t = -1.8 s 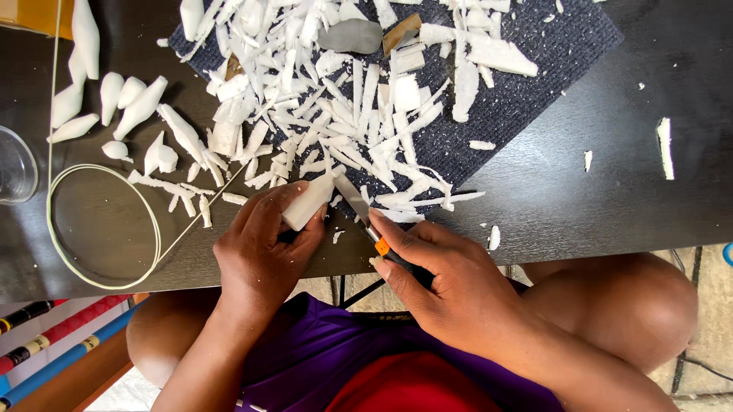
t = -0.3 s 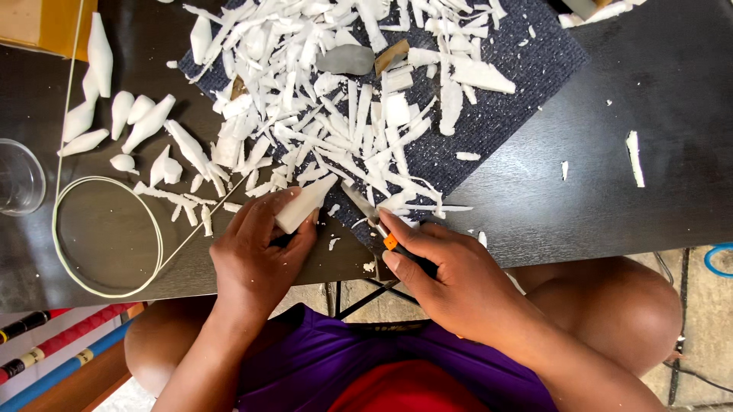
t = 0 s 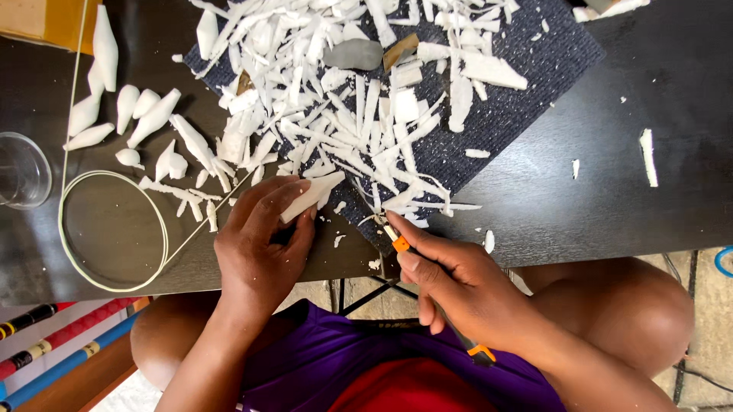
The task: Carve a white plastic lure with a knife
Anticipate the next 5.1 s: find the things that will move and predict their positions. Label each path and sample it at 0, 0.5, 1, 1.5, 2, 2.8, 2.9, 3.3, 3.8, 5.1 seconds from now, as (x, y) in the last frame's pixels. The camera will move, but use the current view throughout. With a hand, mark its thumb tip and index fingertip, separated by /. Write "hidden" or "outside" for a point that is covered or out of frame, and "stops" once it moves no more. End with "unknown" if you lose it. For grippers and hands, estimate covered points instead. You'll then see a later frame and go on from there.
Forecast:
white tapered foam lure blank: (309, 197) (312, 204) (316, 211) (313, 211) (312, 208) (315, 214) (312, 211) (318, 214) (313, 212) (288, 192)
orange and black utility knife: (407, 252) (369, 262) (364, 260) (363, 253) (365, 260) (359, 251) (366, 255) (364, 248) (378, 249) (392, 249)
left hand: (306, 207)/(303, 189) (313, 215)/(296, 194) (316, 223)/(298, 202) (316, 224)/(295, 201) (313, 220)/(292, 202) (317, 225)/(295, 205) (314, 223)/(294, 201) (324, 225)/(303, 208) (316, 222)/(298, 205) (296, 210)/(272, 195)
right hand: (407, 261)/(388, 214) (374, 277)/(362, 224) (366, 274)/(354, 223) (364, 268)/(352, 215) (368, 274)/(354, 224) (360, 265)/(347, 212) (368, 270)/(353, 218) (365, 263)/(353, 209) (381, 263)/(367, 211) (396, 267)/(384, 211)

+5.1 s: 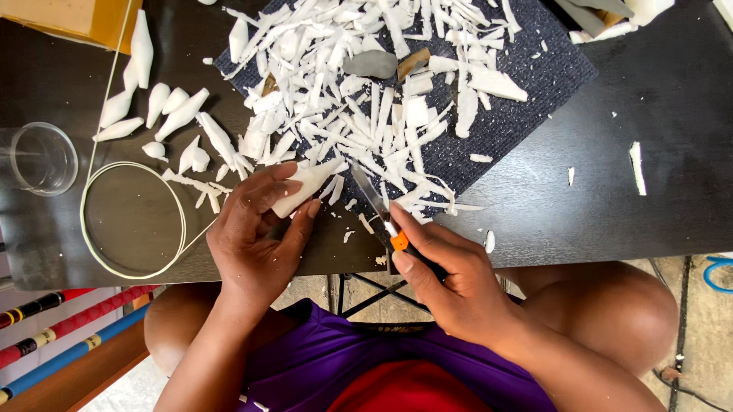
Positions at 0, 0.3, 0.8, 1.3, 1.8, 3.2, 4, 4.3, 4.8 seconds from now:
white tapered foam lure blank: (307, 187) (322, 199) (332, 209) (327, 204) (328, 207) (330, 203) (320, 196) (324, 201) (330, 212)
orange and black utility knife: (401, 243) (377, 258) (373, 249) (385, 254) (383, 250) (397, 242) (422, 233) (424, 229) (391, 258)
left hand: (313, 204)/(293, 188) (324, 207)/(307, 195) (333, 217)/(318, 207) (329, 214)/(311, 202) (331, 215)/(314, 206) (328, 212)/(315, 207) (315, 212)/(303, 217) (316, 215)/(307, 224) (331, 224)/(318, 225)
right hand: (404, 260)/(394, 208) (379, 272)/(369, 221) (375, 263)/(367, 212) (387, 268)/(377, 217) (383, 265)/(375, 213) (399, 258)/(389, 207) (423, 249)/(417, 198) (427, 241)/(417, 187) (394, 272)/(382, 221)

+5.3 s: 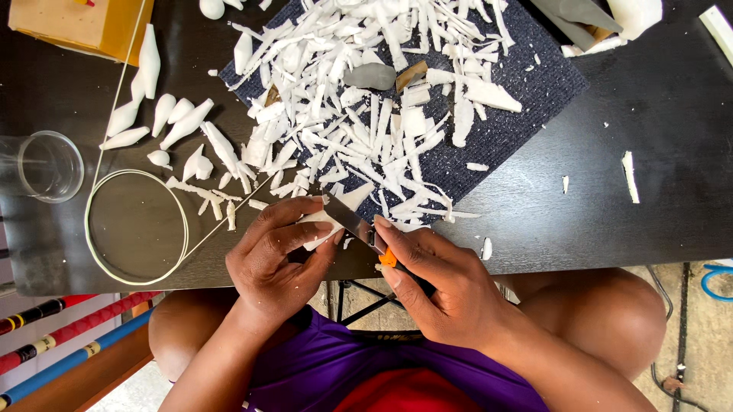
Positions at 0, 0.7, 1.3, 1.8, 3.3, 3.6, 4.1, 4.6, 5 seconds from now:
orange and black utility knife: (389, 260) (408, 249) (391, 265) (391, 258) (390, 267) (389, 259) (392, 252) (398, 251) (406, 243)
left hand: (335, 230)/(323, 229) (342, 236)/(317, 209) (342, 234)/(318, 205) (348, 235)/(322, 207) (338, 233)/(312, 205) (345, 236)/(323, 211) (346, 235)/(319, 215) (341, 235)/(320, 207) (334, 229)/(300, 208)
right hand: (391, 272)/(381, 224) (410, 263)/(400, 210) (395, 279)/(382, 228) (395, 271)/(385, 221) (391, 279)/(381, 230) (389, 271)/(381, 224) (390, 264)/(385, 214) (400, 260)/(394, 218) (407, 253)/(401, 209)

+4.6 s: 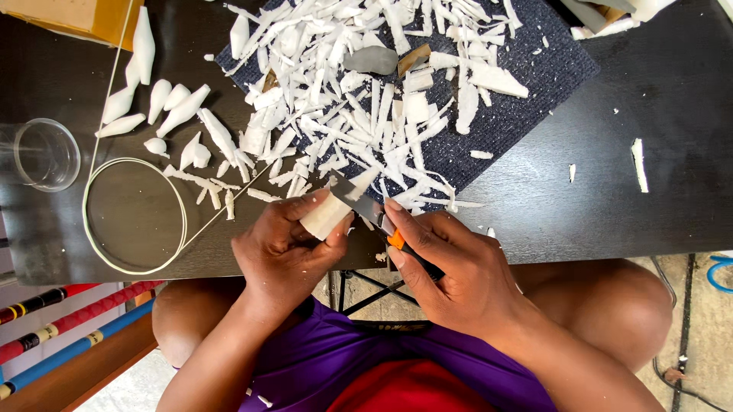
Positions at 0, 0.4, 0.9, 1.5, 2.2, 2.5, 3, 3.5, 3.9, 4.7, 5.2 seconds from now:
orange and black utility knife: (397, 240) (406, 232) (403, 242) (411, 241) (432, 230) (432, 243) (390, 248) (402, 249) stops
left hand: (339, 224)/(318, 196) (332, 219)/(298, 197) (342, 223)/(315, 198) (334, 218)/(304, 195) (334, 220)/(297, 200) (335, 213)/(313, 199) (344, 218)/(322, 211) (343, 216)/(320, 200) (343, 219)/(322, 201) (346, 225)/(337, 200) (340, 226)/(326, 205)
right hand: (400, 250)/(393, 206) (406, 242)/(400, 197) (405, 251)/(396, 206) (411, 251)/(403, 207) (435, 239)/(428, 194) (429, 256)/(428, 207) (390, 260)/(382, 211) (404, 261)/(395, 212) (397, 261)/(389, 211) (399, 264)/(391, 214) (402, 264)/(392, 215)

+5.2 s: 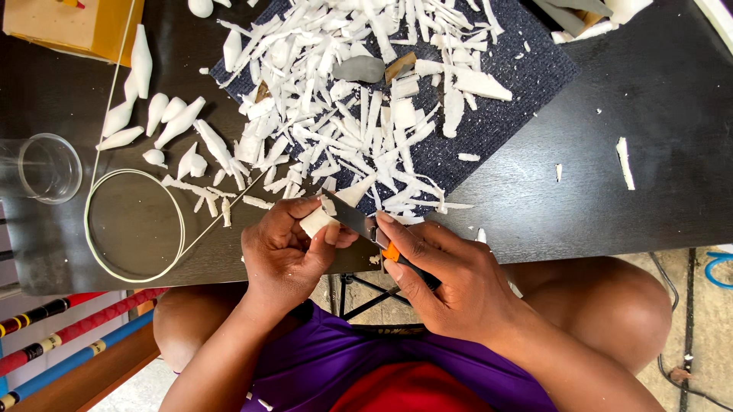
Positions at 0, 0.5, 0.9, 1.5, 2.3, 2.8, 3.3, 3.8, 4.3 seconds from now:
white tapered foam lure blank: (332, 209) (338, 215) (326, 210) (326, 211) (330, 213) (331, 215) (334, 215) (348, 212) (344, 183)
orange and black utility knife: (392, 253) (392, 245) (402, 248) (407, 240) (408, 239) (419, 239) (418, 233) (423, 207) (423, 182)
left hand: (334, 229)/(320, 209) (342, 234)/(326, 210) (330, 226)/(321, 198) (330, 228)/(320, 204) (334, 230)/(324, 204) (335, 230)/(325, 206) (338, 230)/(330, 204) (330, 213)/(338, 217) (339, 201)/(335, 163)
right hand: (394, 265)/(382, 217) (393, 256)/(384, 209) (403, 259)/(393, 214) (407, 251)/(397, 205) (408, 248)/(398, 204) (422, 249)/(413, 205) (418, 243)/(409, 200) (401, 221)/(395, 192) (388, 205)/(396, 161)

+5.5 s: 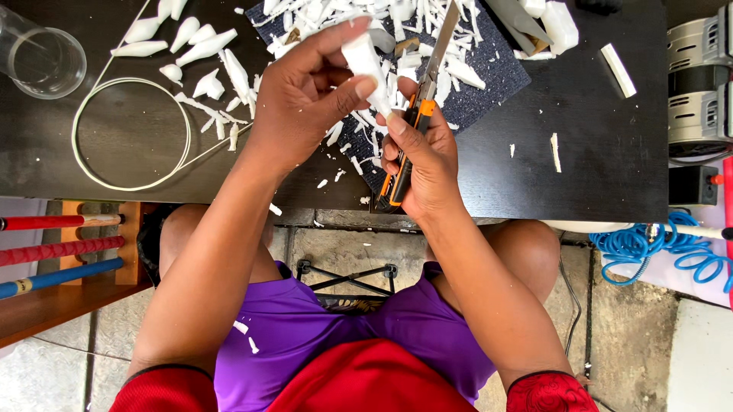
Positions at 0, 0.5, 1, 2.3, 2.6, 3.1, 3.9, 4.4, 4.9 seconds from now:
white tapered foam lure blank: (366, 71) (360, 85) (361, 91) (353, 93) (349, 90) (351, 93) (351, 99) (346, 89) (343, 85)
orange and black utility knife: (424, 112) (425, 115) (410, 123) (434, 115) (397, 142) (397, 143) (397, 136) (401, 136) (406, 134)
left hand: (371, 86)/(361, 24) (362, 75)/(339, 54) (362, 76)/(360, 49) (350, 116)/(327, 89) (349, 111)/(322, 91) (351, 114)/(328, 94) (353, 118)/(332, 99) (347, 112)/(322, 95) (343, 108)/(317, 91)
right hand: (392, 121)/(402, 89) (394, 121)/(405, 88) (373, 136)/(390, 100) (411, 116)/(427, 78) (387, 150)/(386, 116) (380, 147)/(383, 116) (374, 141)/(385, 105) (377, 141)/(390, 104) (382, 141)/(397, 101)

